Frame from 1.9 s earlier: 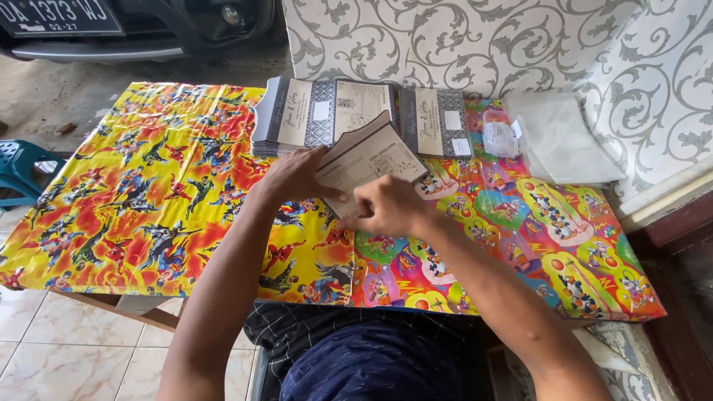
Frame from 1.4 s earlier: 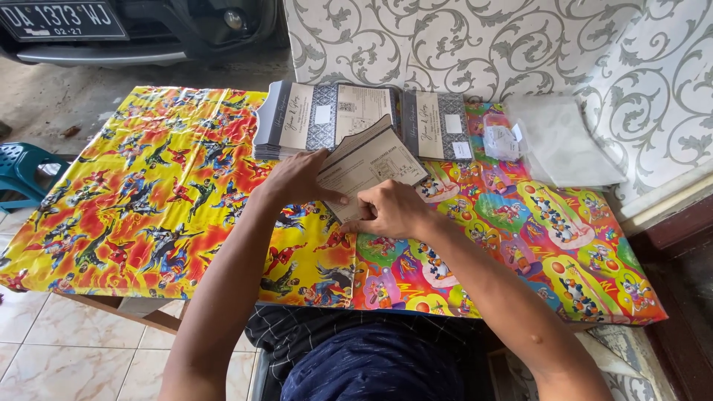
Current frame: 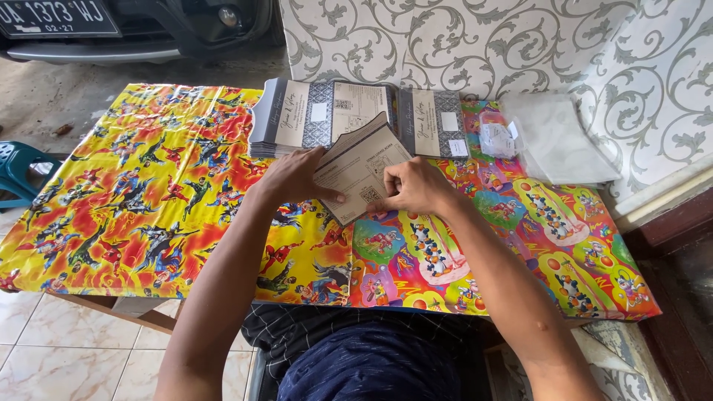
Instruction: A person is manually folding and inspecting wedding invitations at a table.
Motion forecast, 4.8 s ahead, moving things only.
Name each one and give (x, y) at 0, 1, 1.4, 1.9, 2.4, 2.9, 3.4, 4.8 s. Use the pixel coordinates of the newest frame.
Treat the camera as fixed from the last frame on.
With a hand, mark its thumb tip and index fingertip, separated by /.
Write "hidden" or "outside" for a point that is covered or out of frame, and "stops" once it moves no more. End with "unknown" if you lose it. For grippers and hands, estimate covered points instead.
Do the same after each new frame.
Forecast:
grey and cream wedding invitation: (365, 169) (364, 168) (364, 169) (364, 169) (364, 169) (364, 169) (366, 174) (383, 211)
left hand: (347, 203)/(323, 167) (350, 203)/(325, 167) (349, 203)/(324, 167) (348, 203)/(324, 167) (348, 203)/(325, 166) (348, 203)/(323, 165) (348, 204)/(330, 160) (351, 182)/(359, 174)
right hand: (366, 211)/(396, 200) (380, 200)/(408, 189) (397, 187)/(424, 181) (413, 175)/(434, 172) (422, 168)/(444, 166) (422, 168)/(445, 167) (420, 171)/(443, 168) (403, 180)/(419, 178)

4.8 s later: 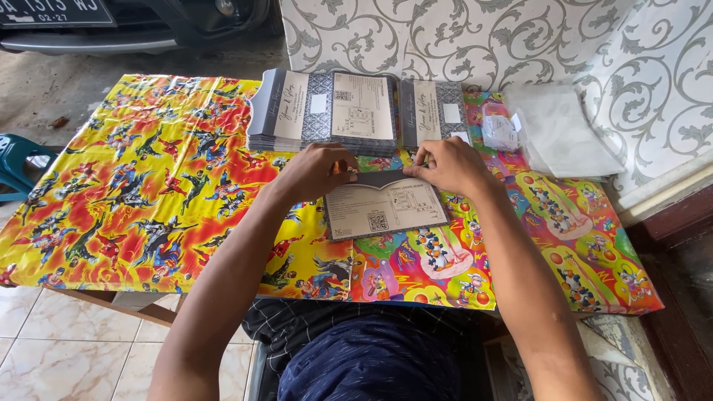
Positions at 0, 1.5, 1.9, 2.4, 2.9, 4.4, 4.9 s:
grey and cream wedding invitation: (384, 204) (404, 195) stops
left hand: (352, 175)/(360, 167) (349, 178)/(352, 174) (346, 180)/(349, 176) stops
right hand: (405, 172)/(421, 171) (350, 165)/(372, 170) (351, 162)/(371, 169) (347, 164)/(373, 171) (355, 165)/(379, 170) (452, 155)/(474, 157) (358, 165)/(382, 179)

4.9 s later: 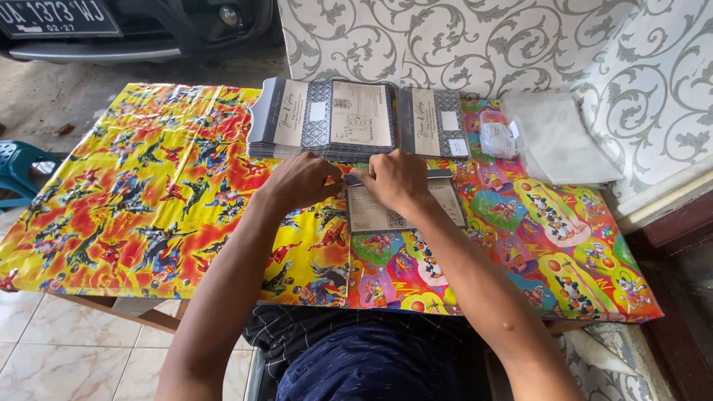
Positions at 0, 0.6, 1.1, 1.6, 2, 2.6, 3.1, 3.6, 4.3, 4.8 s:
right hand: (356, 172)/(380, 186) (349, 170)/(372, 185) (342, 170)/(372, 187) (345, 167)/(372, 185) (346, 165)/(371, 185) (356, 168)/(378, 182) (373, 169)/(393, 177) (393, 165)/(421, 172) (435, 169)/(448, 168) (451, 166)/(459, 164)

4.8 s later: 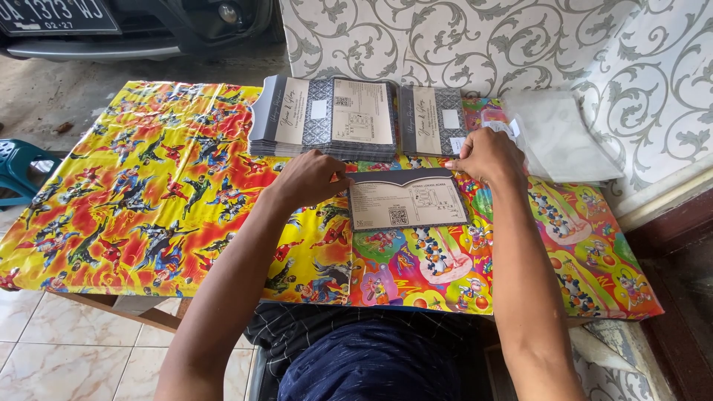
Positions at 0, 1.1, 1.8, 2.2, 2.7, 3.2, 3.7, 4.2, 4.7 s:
grey and cream wedding invitation: (405, 198) (401, 203) (392, 152) (390, 153) (382, 183) (385, 190) stops
left hand: (352, 181)/(345, 182) (356, 178)/(351, 168) (347, 141)/(351, 133) (349, 146)/(346, 149) (356, 174)/(340, 175) (352, 189)/(345, 170) (340, 203)/(338, 167) stops
right hand: (452, 165)/(460, 162) (414, 181)/(428, 170) (422, 135)/(440, 132) (417, 150)/(437, 146) (426, 201)/(426, 194) (391, 207)/(414, 204) (332, 217)/(371, 219) stops

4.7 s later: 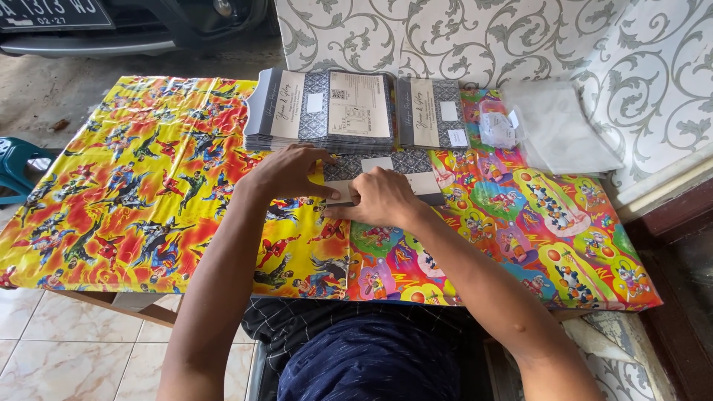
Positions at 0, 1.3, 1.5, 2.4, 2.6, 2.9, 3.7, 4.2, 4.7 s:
grey and cream wedding invitation: (383, 182) (382, 182) (383, 182) (384, 181) (384, 201) stops
left hand: (337, 199)/(332, 165) (337, 200)/(334, 167) (338, 200)/(334, 168) (340, 199)/(334, 167) (337, 203)/(337, 173) (335, 205)/(339, 181) stops
right hand: (323, 212)/(363, 211) (411, 211)/(421, 193) (419, 208)/(430, 189) (455, 197)/(459, 183) (433, 180)/(444, 175) (352, 160)/(380, 171) (335, 158)/(362, 171) (343, 162)/(363, 175) (361, 169)/(381, 177)

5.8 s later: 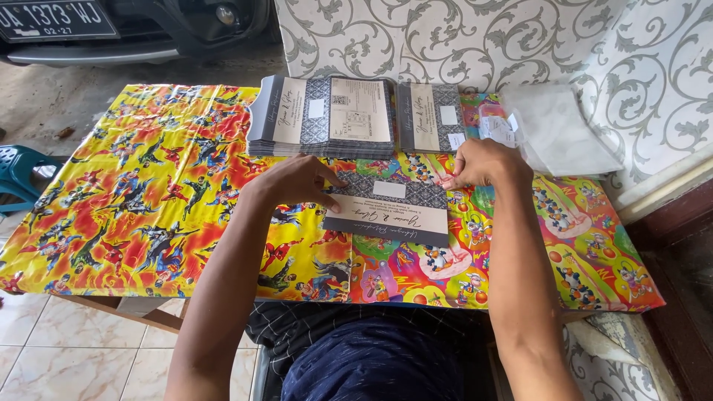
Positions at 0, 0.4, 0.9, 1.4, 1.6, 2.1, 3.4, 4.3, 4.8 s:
grey and cream wedding invitation: (387, 208) (386, 207) (385, 212) (362, 189) (357, 154) (328, 143) (328, 150) stops
clear plastic sleeve: hidden hidden hidden hidden hidden (558, 130) (384, 151) (363, 144) (361, 126)
left hand: (341, 212)/(341, 188) (343, 208)/(340, 186) (365, 214)/(368, 165) (325, 169)/(329, 165) (315, 155)/(318, 148) (297, 146)/(289, 146) (348, 144)/(344, 122) (337, 130)/(330, 123) (329, 124)/(309, 118)
right hand: (448, 189)/(455, 181) (443, 185)/(455, 181) (444, 176)/(465, 180) (448, 176)/(464, 181) (470, 143)/(479, 150) (533, 156)/(544, 146) (405, 133)/(395, 134) (398, 151)/(396, 131) (405, 137)/(410, 136)

